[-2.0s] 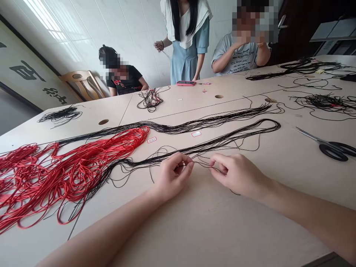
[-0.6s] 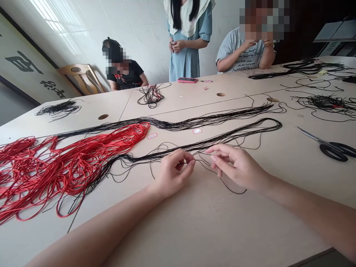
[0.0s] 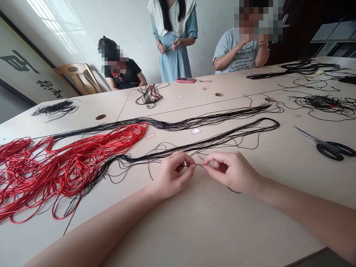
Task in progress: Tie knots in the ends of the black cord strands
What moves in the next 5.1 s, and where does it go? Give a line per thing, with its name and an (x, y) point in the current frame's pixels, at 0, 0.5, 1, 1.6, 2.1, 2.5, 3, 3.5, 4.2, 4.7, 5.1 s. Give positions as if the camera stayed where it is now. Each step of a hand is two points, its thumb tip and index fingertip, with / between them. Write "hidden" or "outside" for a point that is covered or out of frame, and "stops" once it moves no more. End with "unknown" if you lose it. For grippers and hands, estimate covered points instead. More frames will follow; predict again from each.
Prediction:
left hand: (194, 166)/(194, 169) (194, 167)/(194, 170) (193, 164)/(192, 167) (194, 160)/(193, 163) (197, 167)/(197, 169) (199, 170)/(199, 172) (202, 173)/(198, 173) (201, 173)/(197, 176) (197, 161)/(193, 166) stops
right hand: (208, 169)/(206, 170) (211, 168)/(211, 170) (206, 170)/(207, 165) (214, 167)/(210, 171) (206, 167)/(203, 169) (205, 168)/(202, 169) (203, 168)/(201, 170) (213, 175)/(217, 173) (255, 162)/(260, 166) (331, 139)/(345, 148) (267, 117)/(269, 120)

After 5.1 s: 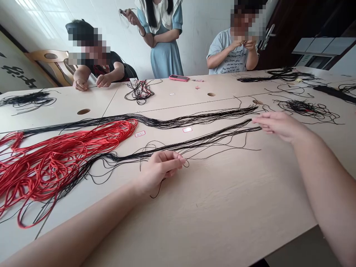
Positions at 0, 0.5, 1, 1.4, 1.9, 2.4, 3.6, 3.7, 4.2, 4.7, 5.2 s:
thin black cord strand: (194, 159) (193, 158) (189, 158) (190, 156) (193, 155) (192, 154) (195, 157) (194, 157) (196, 155) (201, 155) (194, 156)
right hand: (254, 118)/(255, 122) (235, 124)/(238, 124) (196, 162)/(203, 160) (202, 157)/(200, 159) (250, 127)/(248, 127) (215, 151)/(212, 151) (240, 174)/(238, 177) (238, 184)/(236, 185) (227, 152)/(224, 153) (229, 207)/(230, 214) (213, 175)/(216, 182)

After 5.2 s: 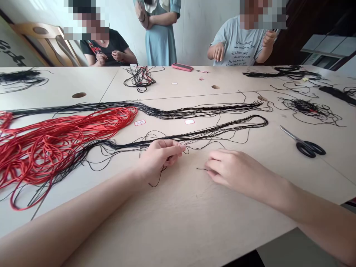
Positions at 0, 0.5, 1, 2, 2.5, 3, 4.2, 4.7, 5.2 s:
thin black cord strand: (196, 148) (192, 151) (190, 154) (191, 154) (189, 155) (191, 165) (185, 170) (190, 173) (191, 173)
left hand: (187, 147)/(182, 154) (188, 150)/(186, 156) (189, 153)/(187, 156) (190, 152)/(187, 158) (191, 153)/(189, 160) (184, 143)/(182, 150) (181, 148)/(179, 150) (188, 150)/(186, 155) (190, 153)/(188, 160)
right hand: (213, 168)/(215, 175) (204, 165)/(204, 167) (196, 161)/(196, 161) (199, 154)/(198, 163) (194, 156)/(189, 156) unknown

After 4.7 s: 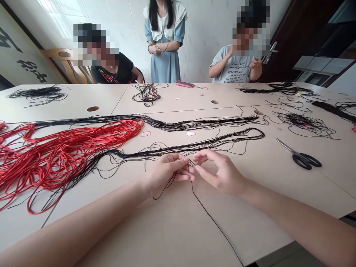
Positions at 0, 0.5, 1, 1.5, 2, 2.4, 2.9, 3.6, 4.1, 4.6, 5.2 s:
left hand: (191, 160)/(189, 164) (193, 163)/(191, 169) (196, 165)/(193, 172) (199, 172)/(195, 177) (201, 172)/(195, 176) (203, 177)/(196, 180) (201, 185)/(196, 187) (195, 163)/(189, 172) (195, 163)/(191, 170) (200, 169)/(196, 173) (199, 172)/(198, 176)
right hand: (200, 169)/(195, 159) (198, 171)/(193, 169) (198, 168)/(196, 172) (199, 168)/(199, 173) (199, 169)/(200, 173) (201, 168)/(201, 172) (202, 164)/(201, 167) (192, 174)/(196, 183) (203, 169)/(198, 159) (201, 172)/(200, 172) (205, 173)/(202, 175)

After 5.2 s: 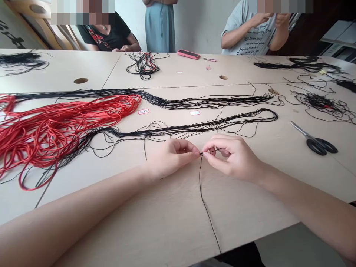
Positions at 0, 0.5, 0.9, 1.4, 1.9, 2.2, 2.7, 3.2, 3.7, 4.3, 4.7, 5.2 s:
thin black cord strand: (200, 165) (205, 164) (204, 163) (204, 163) (204, 163) (201, 164) (199, 163) (194, 165) (194, 158) (194, 153) (195, 153) (194, 158)
left hand: (202, 154)/(200, 158) (204, 153)/(201, 158) (202, 154)/(199, 154) (201, 154)/(199, 156) (203, 152)/(200, 156) (205, 154)/(201, 158) (204, 153)/(198, 157) (200, 154)/(196, 159) (196, 144)/(190, 154) (195, 140)/(187, 154) (197, 141)/(188, 154) (198, 147)/(192, 156)
right hand: (208, 155)/(204, 157) (209, 154)/(203, 155) (208, 153)/(203, 156) (209, 153)/(204, 156) (208, 154)/(202, 157) (208, 153)/(202, 156) (207, 154)/(200, 155) (204, 155)/(201, 159) (199, 153)/(209, 156) (200, 156)/(199, 163) (199, 157)/(201, 165) (200, 156)/(202, 150)

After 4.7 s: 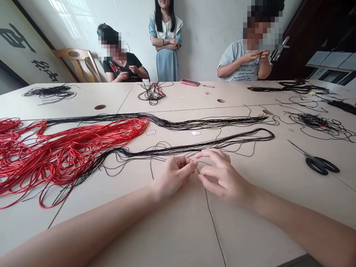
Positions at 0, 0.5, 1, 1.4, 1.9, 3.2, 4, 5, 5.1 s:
thin black cord strand: (199, 172) (198, 177) (202, 177) (205, 178) (205, 180) (204, 185) (199, 184) (200, 172) (200, 172)
left hand: (200, 161)/(192, 173) (202, 166)/(196, 175) (201, 166)/(197, 173) (201, 173)/(201, 175) (202, 173)/(202, 177) (207, 175)/(204, 178) (204, 176)/(198, 182) (201, 169)/(195, 177) (201, 169)/(196, 178)
right hand: (203, 176)/(205, 184) (203, 176)/(206, 170) (205, 173)/(203, 172) (209, 174)/(206, 174) (210, 176)/(207, 177) (209, 178)/(207, 179) (207, 175)/(205, 179) (205, 181)/(217, 188) (206, 182)/(217, 189)

